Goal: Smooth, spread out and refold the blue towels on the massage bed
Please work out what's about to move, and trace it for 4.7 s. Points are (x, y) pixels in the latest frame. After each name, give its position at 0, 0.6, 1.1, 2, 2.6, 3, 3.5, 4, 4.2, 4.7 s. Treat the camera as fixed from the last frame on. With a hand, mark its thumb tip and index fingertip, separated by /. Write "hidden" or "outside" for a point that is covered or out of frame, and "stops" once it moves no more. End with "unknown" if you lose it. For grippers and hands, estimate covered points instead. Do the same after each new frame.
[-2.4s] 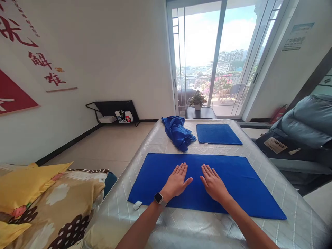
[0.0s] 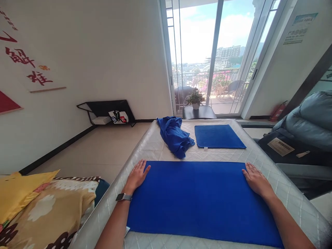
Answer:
left hand: (150, 168)/(146, 160) (150, 164)/(146, 159) (196, 172)/(194, 163) (148, 166)/(145, 160) (148, 165)/(144, 159) (187, 171)/(185, 162) (194, 174)/(191, 164) (151, 166)/(146, 160) (150, 165)/(146, 160) (194, 172)/(193, 163)
right hand: (244, 172)/(245, 164) (245, 170)/(246, 163) (194, 172)/(193, 163) (243, 171)/(245, 163) (245, 170)/(246, 163) (202, 171)/(202, 162) (197, 172)/(197, 163) (243, 170)/(245, 163) (243, 170)/(245, 163) (193, 172)/(192, 164)

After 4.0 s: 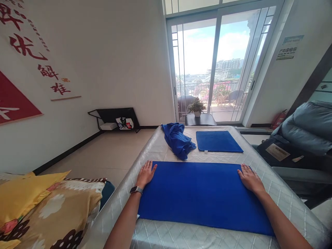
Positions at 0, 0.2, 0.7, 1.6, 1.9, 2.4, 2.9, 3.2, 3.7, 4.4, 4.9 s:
left hand: (156, 166)/(152, 161) (156, 166)/(152, 161) (195, 172)/(194, 164) (162, 167)/(159, 161) (197, 184)/(194, 172) (164, 187)/(160, 175) (171, 191)/(168, 176) (202, 214)/(201, 192) (147, 203)/(141, 188) (194, 206)/(192, 186) (165, 199)/(161, 183)
right hand: (240, 172)/(242, 165) (239, 171)/(242, 165) (194, 172)/(193, 164) (235, 170)/(238, 163) (195, 182)/(195, 172) (234, 189)/(237, 179) (220, 197)/(222, 181) (197, 208)/(196, 193) (269, 222)/(261, 208) (204, 200)/(204, 185) (228, 202)/(229, 188)

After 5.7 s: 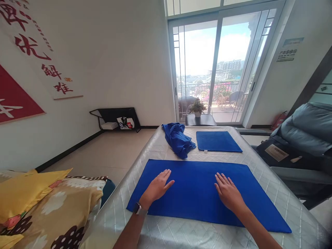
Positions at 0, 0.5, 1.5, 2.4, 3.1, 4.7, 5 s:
blue towel with white tag: (201, 190) (201, 190) (201, 190) (201, 190) (199, 190) (213, 192) (202, 193)
left hand: (173, 181)/(172, 171) (194, 169)/(192, 162) (154, 164)/(150, 159) (216, 184)/(215, 181) (295, 235)/(286, 231) (298, 222)/(290, 214) (197, 200)/(198, 203)
right hand: (216, 184)/(214, 175) (195, 171)/(196, 163) (244, 168)/(244, 163) (247, 164)/(245, 164) (247, 163)/(245, 163) (249, 154)/(251, 154) (205, 151)/(203, 150)

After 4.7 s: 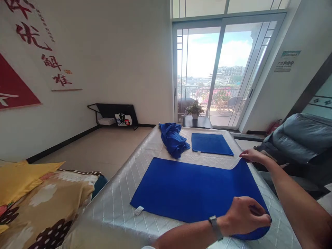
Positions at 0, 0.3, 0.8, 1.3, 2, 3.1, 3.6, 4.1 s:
blue towel with white tag: (200, 191) (189, 191) (171, 191) (171, 190) (171, 185) (188, 167) (225, 180) (186, 188)
left hand: (271, 221)/(266, 214) (183, 198)/(184, 200) (128, 200)/(130, 204) (130, 199)/(132, 201) (129, 185)/(130, 182) (145, 157)/(146, 151) (198, 202)/(213, 202) (152, 208)/(158, 201)
right hand: (238, 157)/(240, 158) (196, 152)/(195, 151) (154, 156)/(152, 157) (154, 155)/(153, 156) (189, 148)/(187, 145) (234, 146)/(236, 143) (246, 129)/(248, 128) (180, 175)/(178, 175)

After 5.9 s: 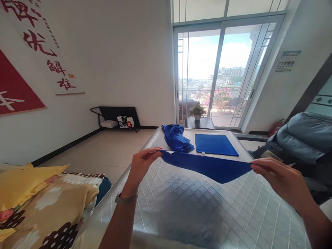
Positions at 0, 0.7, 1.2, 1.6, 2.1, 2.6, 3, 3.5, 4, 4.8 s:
blue towel with white tag: (209, 167) (198, 187) (206, 202) (203, 169) (196, 183) (195, 187) stops
left hand: (161, 154)/(161, 151) (168, 200)/(167, 204) (156, 181)/(156, 175) (167, 147)/(165, 144) (167, 196)/(167, 198) (162, 203)/(163, 205) (161, 205)/(162, 206) (167, 201)/(168, 199) (211, 214)/(207, 193) (175, 208)/(166, 192)
right hand: (252, 171)/(250, 165) (236, 222)/(232, 220) (266, 204)/(263, 194) (248, 152)/(247, 149) (231, 213)/(228, 213) (232, 224)/(228, 222) (224, 214)/(223, 216) (214, 216)/(216, 198) (215, 216)/(217, 198) (213, 206)/(217, 192)

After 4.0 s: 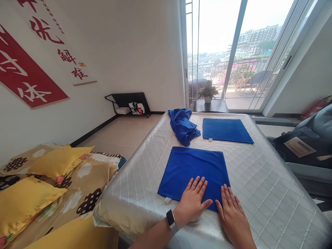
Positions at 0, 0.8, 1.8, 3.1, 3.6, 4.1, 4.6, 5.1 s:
left hand: (211, 203)/(209, 182) (175, 192)/(168, 176) (207, 181)/(202, 166) (204, 170)/(200, 158) (204, 158)/(200, 150) (184, 154)/(179, 147) stops
right hand: (216, 204)/(220, 188) (215, 195)/(221, 181) (215, 177)/(219, 166) (213, 161)/(217, 153) (214, 161)/(216, 153) (215, 159)/(217, 153) (221, 152)/(221, 151) (222, 152)/(222, 150)

